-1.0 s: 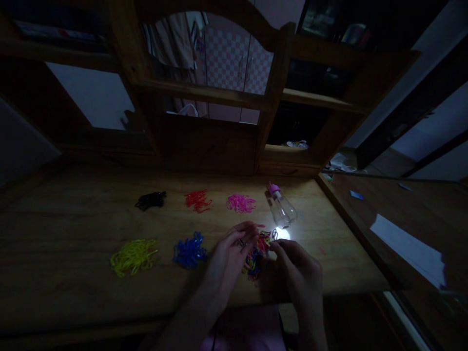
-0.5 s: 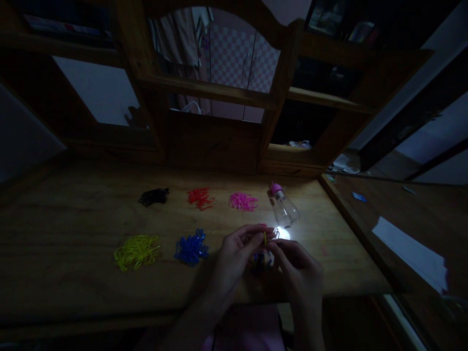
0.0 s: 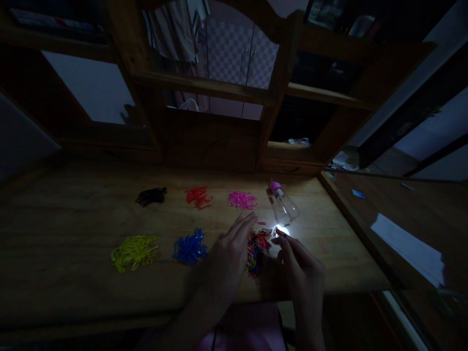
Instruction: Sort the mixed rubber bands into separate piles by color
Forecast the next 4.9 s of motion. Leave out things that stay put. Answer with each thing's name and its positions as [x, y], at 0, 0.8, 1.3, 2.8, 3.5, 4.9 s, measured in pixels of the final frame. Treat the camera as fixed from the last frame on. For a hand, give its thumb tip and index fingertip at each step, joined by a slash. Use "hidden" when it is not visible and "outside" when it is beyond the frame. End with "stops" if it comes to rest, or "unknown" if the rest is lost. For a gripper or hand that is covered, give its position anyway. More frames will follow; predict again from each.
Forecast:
small bunch of black rubber bands: hidden [240, 258] hidden [210, 263] [125, 194] hidden
left hand: [249, 233]/[260, 217] [244, 250]/[240, 239] [187, 282]/[186, 273] [213, 244]/[225, 230] [119, 180]/[139, 172] [259, 236]/[258, 233]
right hand: [281, 242]/[277, 236] [258, 258]/[252, 244] [237, 243]/[236, 235] [282, 256]/[277, 248] [283, 258]/[280, 250] [298, 250]/[292, 248]

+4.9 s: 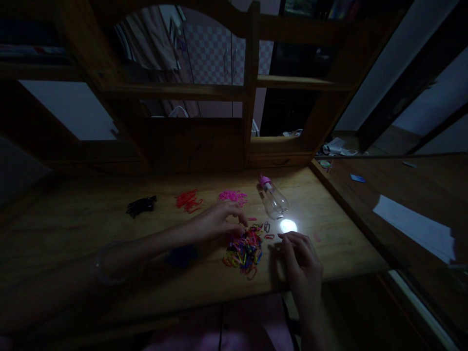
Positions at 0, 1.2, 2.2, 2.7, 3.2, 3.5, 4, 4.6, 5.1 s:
small bunch of red rubber bands: hidden hidden [236, 243] [216, 242] [176, 199] hidden hidden hidden hidden
left hand: [246, 233]/[247, 229] [259, 238]/[259, 241] [232, 248]/[237, 240] [207, 231]/[221, 224] [164, 182]/[181, 181] [181, 192]/[194, 190] [247, 243]/[247, 241] [249, 239]/[247, 238] [241, 228]/[244, 228]
right hand: [287, 242]/[281, 241] [288, 244]/[282, 244] [267, 244]/[263, 242] [284, 247]/[278, 233] [300, 242]/[297, 234] stops

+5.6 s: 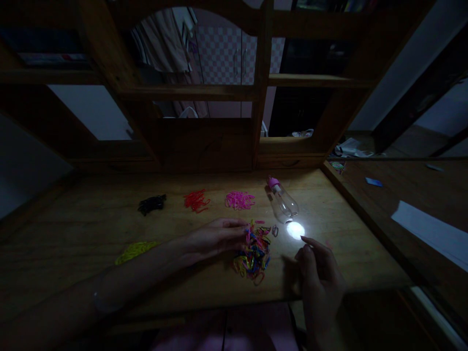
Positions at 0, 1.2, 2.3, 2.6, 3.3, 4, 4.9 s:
left hand: [247, 231]/[250, 229] [260, 243]/[263, 247] [250, 259]/[258, 261] [211, 232]/[216, 238] [215, 248]/[220, 236] [179, 255]/[190, 244] [236, 253]/[239, 247]
right hand: [308, 250]/[304, 241] [275, 253]/[271, 258] [271, 254]/[261, 248] unknown

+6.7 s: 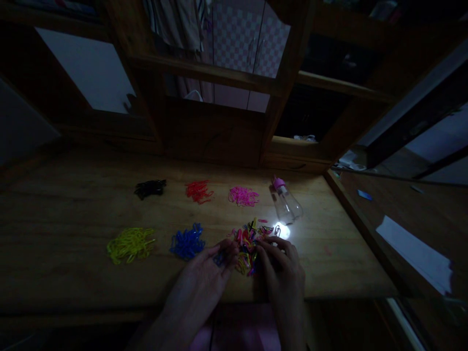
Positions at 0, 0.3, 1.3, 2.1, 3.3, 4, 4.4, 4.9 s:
small bunch of blue rubber bands: [220, 258] [222, 257] [227, 257] [217, 261] [156, 253] [168, 247] [166, 255] hidden
black rubber band: hidden hidden hidden [261, 222] [137, 177] hidden hidden hidden
yellow rubber band: hidden hidden hidden hidden hidden hidden [176, 244] [202, 221]
left hand: [227, 243]/[237, 223] [228, 255]/[247, 247] [236, 268]/[250, 274] [214, 268]/[239, 258] [152, 252]/[164, 229] [166, 250]/[187, 219] [169, 260]/[191, 239] [164, 226]/[174, 210]
right hand: [263, 250]/[259, 241] [269, 253]/[268, 239] [253, 251]/[248, 244] [272, 227]/[270, 226] [133, 163]/[143, 154] [187, 248]/[180, 244] [192, 244]/[180, 239] [210, 225]/[210, 225]

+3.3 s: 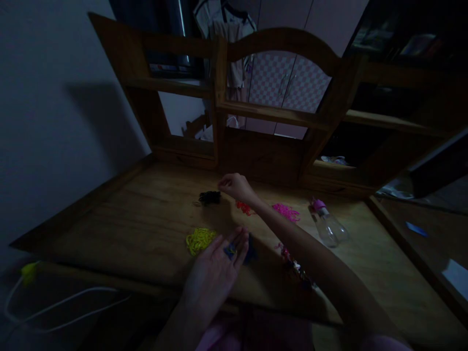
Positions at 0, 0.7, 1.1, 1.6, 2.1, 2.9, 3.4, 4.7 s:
small bunch of blue rubber bands: [230, 251] [244, 246] [244, 252] hidden hidden hidden hidden hidden
yellow rubber band: hidden hidden [250, 245] [266, 229] [262, 222] [261, 211] hidden hidden
left hand: [225, 249]/[236, 232] [242, 248]/[256, 226] [246, 257]/[263, 243] [237, 229]/[241, 218] [244, 240]/[242, 226] [217, 278]/[227, 257] [232, 263]/[240, 245] [293, 239]/[294, 243]
right hand: [220, 179]/[223, 173] [256, 250]/[250, 246] [261, 247]/[253, 241] [274, 234]/[271, 234] [267, 228]/[265, 225] [271, 226]/[262, 214] [356, 272]/[352, 263] [331, 253]/[329, 242]

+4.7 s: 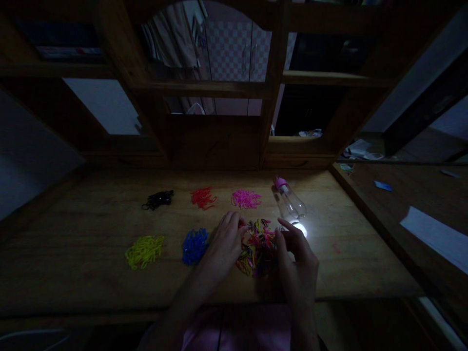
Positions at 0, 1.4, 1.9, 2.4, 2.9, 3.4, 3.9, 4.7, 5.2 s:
small bunch of pink rubber bands: hidden [251, 231] [248, 227] [247, 229] [232, 224] [234, 222] [231, 215] [243, 221] [242, 223]
left hand: [245, 226]/[247, 230] [249, 227]/[250, 227] [242, 224]/[243, 223] [244, 228]/[244, 227] [228, 220]/[228, 219] [229, 219]/[228, 218] [228, 213]/[225, 214] [243, 218]/[241, 216] [243, 217]/[244, 218]
right hand: [280, 234]/[280, 222] [259, 232]/[258, 229] [257, 232]/[259, 226] [253, 234]/[257, 229] [250, 193]/[251, 191] [253, 190]/[253, 189] [297, 201]/[297, 198] [252, 225]/[243, 222] [251, 225]/[248, 225]

